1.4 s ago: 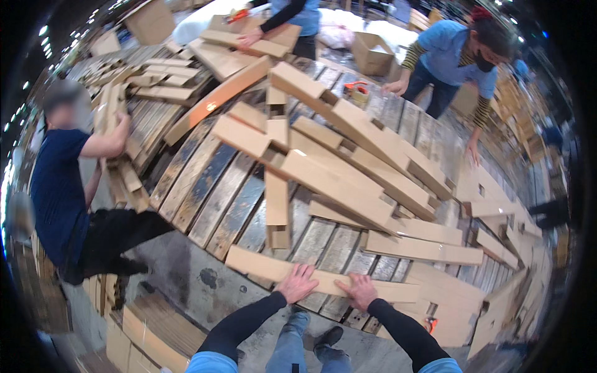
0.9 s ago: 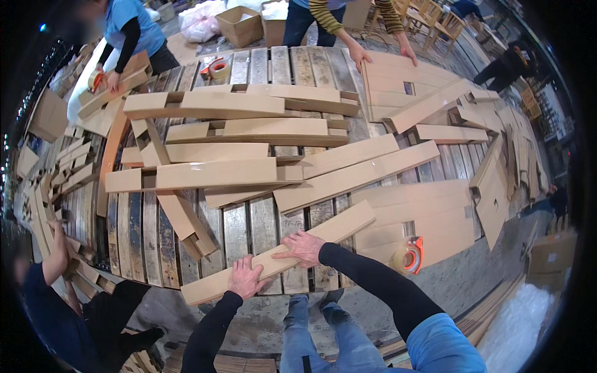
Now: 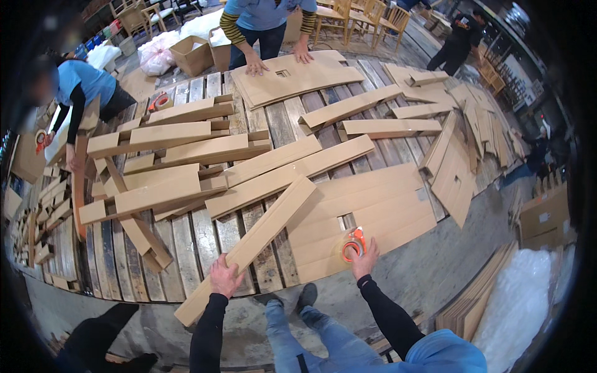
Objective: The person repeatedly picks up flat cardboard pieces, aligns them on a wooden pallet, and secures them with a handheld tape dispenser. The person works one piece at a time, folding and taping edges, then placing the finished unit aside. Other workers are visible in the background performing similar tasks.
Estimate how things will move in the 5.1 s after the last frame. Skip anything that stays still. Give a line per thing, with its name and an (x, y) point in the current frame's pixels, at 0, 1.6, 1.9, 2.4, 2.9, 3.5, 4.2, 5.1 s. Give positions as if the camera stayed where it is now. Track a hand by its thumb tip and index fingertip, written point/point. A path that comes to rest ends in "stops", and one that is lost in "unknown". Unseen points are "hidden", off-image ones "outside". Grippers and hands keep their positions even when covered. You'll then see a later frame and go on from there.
long folded cardboard sleeve: (250, 246) (248, 258) (250, 253) (249, 252) (253, 251) (248, 255) stops
orange tape dispenser: (354, 245) (234, 250) (243, 252) (268, 276) (262, 268) (251, 262) (268, 275) (331, 297)
left hand: (243, 273)/(234, 269) (259, 267)/(248, 263) (260, 265)/(250, 258) (258, 258)/(255, 250) (258, 260)/(256, 244) (262, 266)/(251, 248) (264, 260)/(251, 248) (270, 256)/(267, 242)
right hand: (348, 248)/(366, 234) (257, 249)/(252, 234) (256, 252)/(253, 243) (283, 283)/(273, 268) (278, 279)/(270, 263) (269, 276)/(263, 259) (281, 282)/(272, 268) (338, 289)/(332, 279)

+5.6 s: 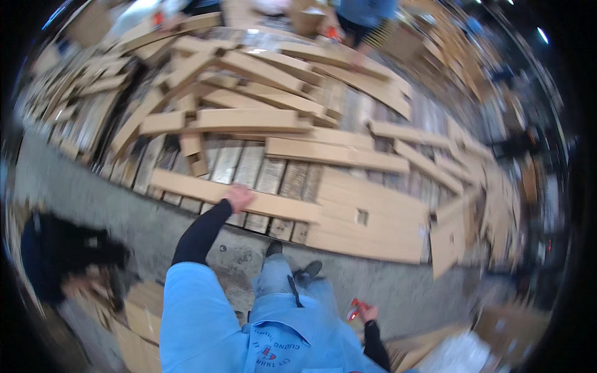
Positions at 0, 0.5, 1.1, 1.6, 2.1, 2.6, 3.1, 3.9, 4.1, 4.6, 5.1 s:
long folded cardboard sleeve: (235, 197) (224, 182) stops
orange tape dispenser: (355, 311) (375, 308) (408, 285) (452, 238) (445, 234) stops
creased cardboard sheet with cutouts: (367, 217) (367, 217) (371, 220) (376, 222) (362, 225) (349, 226) (354, 225) (357, 234) (354, 231) (356, 223) (361, 220)
left hand: (238, 202)/(245, 195) (294, 221)/(284, 205) (308, 230)/(290, 224) (304, 242)/(282, 237) (295, 250)/(284, 253) (293, 252)/(277, 254) (297, 250)/(278, 245) (347, 259)/(346, 254) (348, 247)/(348, 244) (353, 243)/(353, 241) (359, 247)/(358, 239)
right hand: (354, 301)/(357, 299) (369, 310)/(371, 310) (397, 291)/(395, 286) (445, 245)/(442, 243) (408, 251)/(409, 251) (397, 251)/(401, 248) (408, 248)/(416, 244) (372, 249)/(372, 244) (375, 241)/(370, 232) (371, 216)/(367, 188) (374, 214)/(367, 185)

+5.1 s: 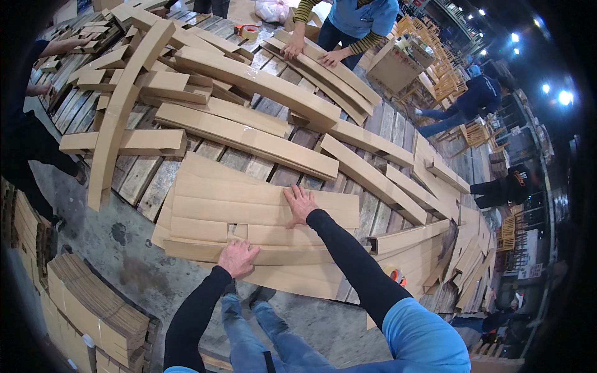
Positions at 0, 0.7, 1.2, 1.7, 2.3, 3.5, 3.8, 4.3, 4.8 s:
orange tape dispenser: (396, 277) (396, 277) (396, 277) (396, 277) (396, 277) (360, 234) (319, 222) (327, 254) (325, 246)
creased cardboard sheet with cutouts: (261, 228) (264, 237) (269, 217) (271, 234) (300, 238) (295, 230) (295, 230) (293, 227) (297, 231)
left hand: (252, 264)/(252, 252) (250, 260)/(248, 256) (260, 238)/(258, 236) (267, 247)/(268, 229) (276, 253)/(273, 240) (297, 244)/(294, 234) (298, 244)/(295, 235) (296, 241)/(294, 229) (299, 240)/(304, 226)
right hand: (290, 229)/(287, 189) (281, 259)/(279, 230) (285, 235)/(281, 205) (289, 249)/(276, 228) (298, 253)/(298, 235) (363, 246)/(371, 230) (320, 230)/(318, 219) (325, 268)/(325, 251) (322, 261)/(322, 245)

